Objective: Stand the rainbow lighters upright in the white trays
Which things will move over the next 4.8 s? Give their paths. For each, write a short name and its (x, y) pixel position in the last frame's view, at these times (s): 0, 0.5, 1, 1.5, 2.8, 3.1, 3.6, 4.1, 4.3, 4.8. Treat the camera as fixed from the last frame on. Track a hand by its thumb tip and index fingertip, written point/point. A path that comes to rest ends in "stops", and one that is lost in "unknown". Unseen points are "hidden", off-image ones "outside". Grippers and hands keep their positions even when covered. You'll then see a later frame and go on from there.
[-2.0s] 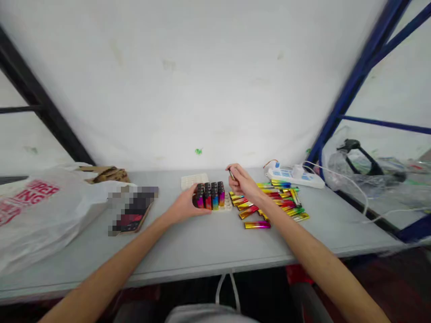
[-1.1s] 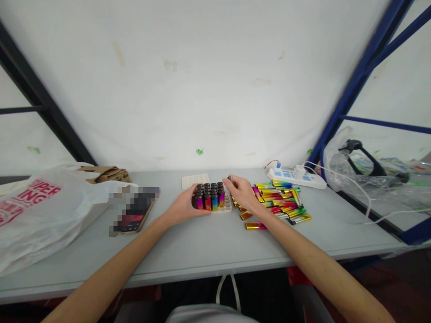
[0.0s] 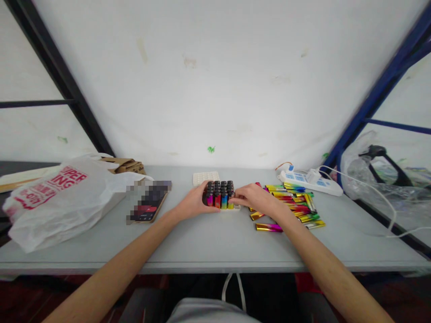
dark blue and gold lighter: hidden (248, 193) (248, 193) (249, 177) (250, 181) (249, 181) (241, 183) (238, 187) stops
right hand: (228, 202)/(238, 205) (251, 186)/(247, 180) (247, 192)/(246, 193) (247, 174)/(244, 174) (241, 178)/(250, 188) (242, 179)/(248, 188) (238, 180)/(241, 189) (237, 188)/(240, 191) (235, 192)/(238, 194) (258, 179)/(258, 176)

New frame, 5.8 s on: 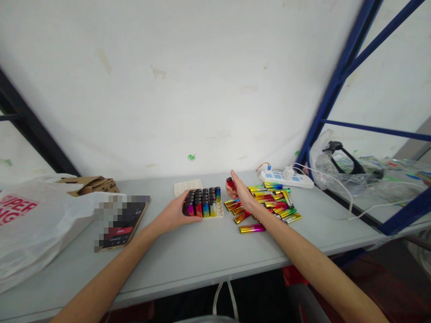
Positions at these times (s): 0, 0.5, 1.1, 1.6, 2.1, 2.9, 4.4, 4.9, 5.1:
red and gold lighter: (231, 185) (230, 186) (225, 191) (221, 197) (218, 197) (218, 197) (218, 197) (218, 197) hidden
light blue and gold lighter: (233, 201) (233, 201) (233, 201) (233, 201) (233, 201) (231, 185) (227, 188) (221, 201) (220, 201)
right hand: (229, 172)/(232, 190) (228, 181)/(234, 191) (220, 186)/(223, 188) (219, 196)/(220, 195) (232, 199)/(233, 198) (231, 177)/(230, 181) (222, 189)/(228, 195) (220, 202)/(226, 205) (216, 202)/(224, 203)

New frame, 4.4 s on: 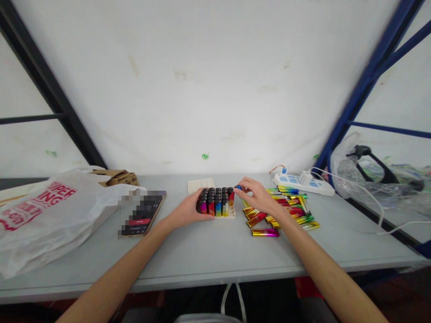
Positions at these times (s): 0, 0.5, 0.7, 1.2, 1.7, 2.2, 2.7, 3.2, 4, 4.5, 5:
light blue and gold lighter: (241, 188) (234, 201) (232, 201) (231, 200) (231, 200) (231, 200) (231, 200) (231, 200) (231, 200) hidden hidden
red and gold lighter: hidden hidden hidden (253, 205) (244, 187) (246, 185) (247, 188) (248, 184) (235, 204) stops
right hand: (235, 189)/(242, 196) (232, 202)/(239, 205) (229, 202)/(236, 203) (257, 203)/(253, 199) (249, 188)/(247, 186) (245, 178)/(244, 182) (239, 185)/(250, 195) (242, 182)/(244, 190) (233, 204)/(237, 208) (262, 183)/(261, 182) (261, 188)/(261, 189)

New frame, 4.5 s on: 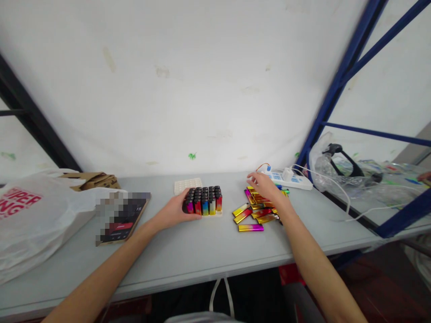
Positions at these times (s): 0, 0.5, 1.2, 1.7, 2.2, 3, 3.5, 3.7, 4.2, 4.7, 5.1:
white tray full of lighters: (203, 204) (203, 204) (203, 204) (203, 204) (203, 204) (203, 204) (203, 204) (203, 205) (216, 189) (221, 176) (221, 176)
silver and gold lighter: (212, 206) (212, 206) (212, 206) (212, 206) (212, 206) (212, 206) (212, 206) (212, 208) (222, 191) (226, 177) (226, 177)
green and gold lighter: hidden (246, 185) (239, 184) (238, 186) (235, 186) (222, 204) (220, 206) (219, 207) (228, 192) (231, 177) (231, 177)
left hand: (201, 217)/(199, 193) (201, 216)/(198, 192) (201, 216)/(198, 193) (201, 216)/(199, 192) (201, 217)/(199, 192) (202, 217)/(199, 193) (201, 217)/(199, 192) (201, 217)/(199, 191) (212, 200)/(211, 176) (214, 183)/(207, 163) (184, 197)/(188, 190)
right hand: (248, 181)/(247, 180) (247, 186)/(247, 186) (238, 175)/(233, 181) (235, 178)/(240, 190) (232, 176)/(232, 193) (221, 199)/(224, 199) (219, 204)/(223, 203) (215, 208)/(226, 208) (252, 168)/(255, 180) (253, 187)/(248, 179) (254, 190)/(250, 190)

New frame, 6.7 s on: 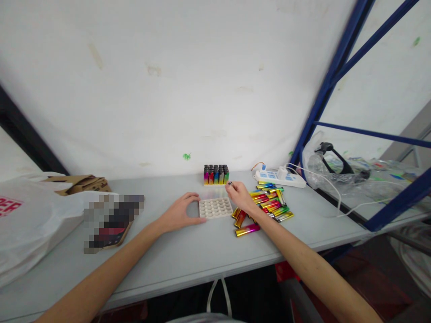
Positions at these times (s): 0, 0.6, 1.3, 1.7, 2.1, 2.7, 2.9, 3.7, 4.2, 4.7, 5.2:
silver and gold lighter: (230, 185) (216, 196) (202, 197) (201, 194) (201, 194) (201, 194) (201, 194) (201, 194) hidden hidden hidden
purple and gold lighter: (242, 196) (242, 196) (242, 196) (242, 196) (235, 182) (228, 190) (228, 190) (205, 197) (202, 197) stops
right hand: (226, 184)/(232, 193) (212, 190)/(218, 198) (200, 200)/(204, 198) (237, 191)/(240, 190) (229, 183)/(232, 188) (220, 188)/(229, 196) (221, 188)/(228, 196) (206, 196)/(211, 201) (201, 202)/(206, 199) (261, 186)/(258, 184) (257, 182)/(253, 181)

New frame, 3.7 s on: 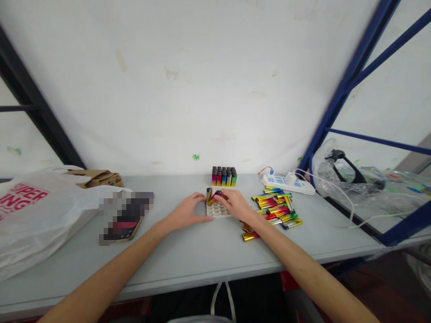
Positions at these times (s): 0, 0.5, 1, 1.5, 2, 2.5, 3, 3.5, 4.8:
green and gold lighter: hidden hidden hidden hidden (256, 193) (253, 190) (240, 175) (228, 185) (212, 202)
right hand: (214, 197)/(218, 203) (209, 202)/(214, 200) (269, 190)/(266, 188) (265, 186)/(260, 185) (263, 189)/(257, 189) (258, 190)/(255, 191) (242, 172)/(241, 175) (227, 176)/(226, 189) (211, 197)/(212, 198)

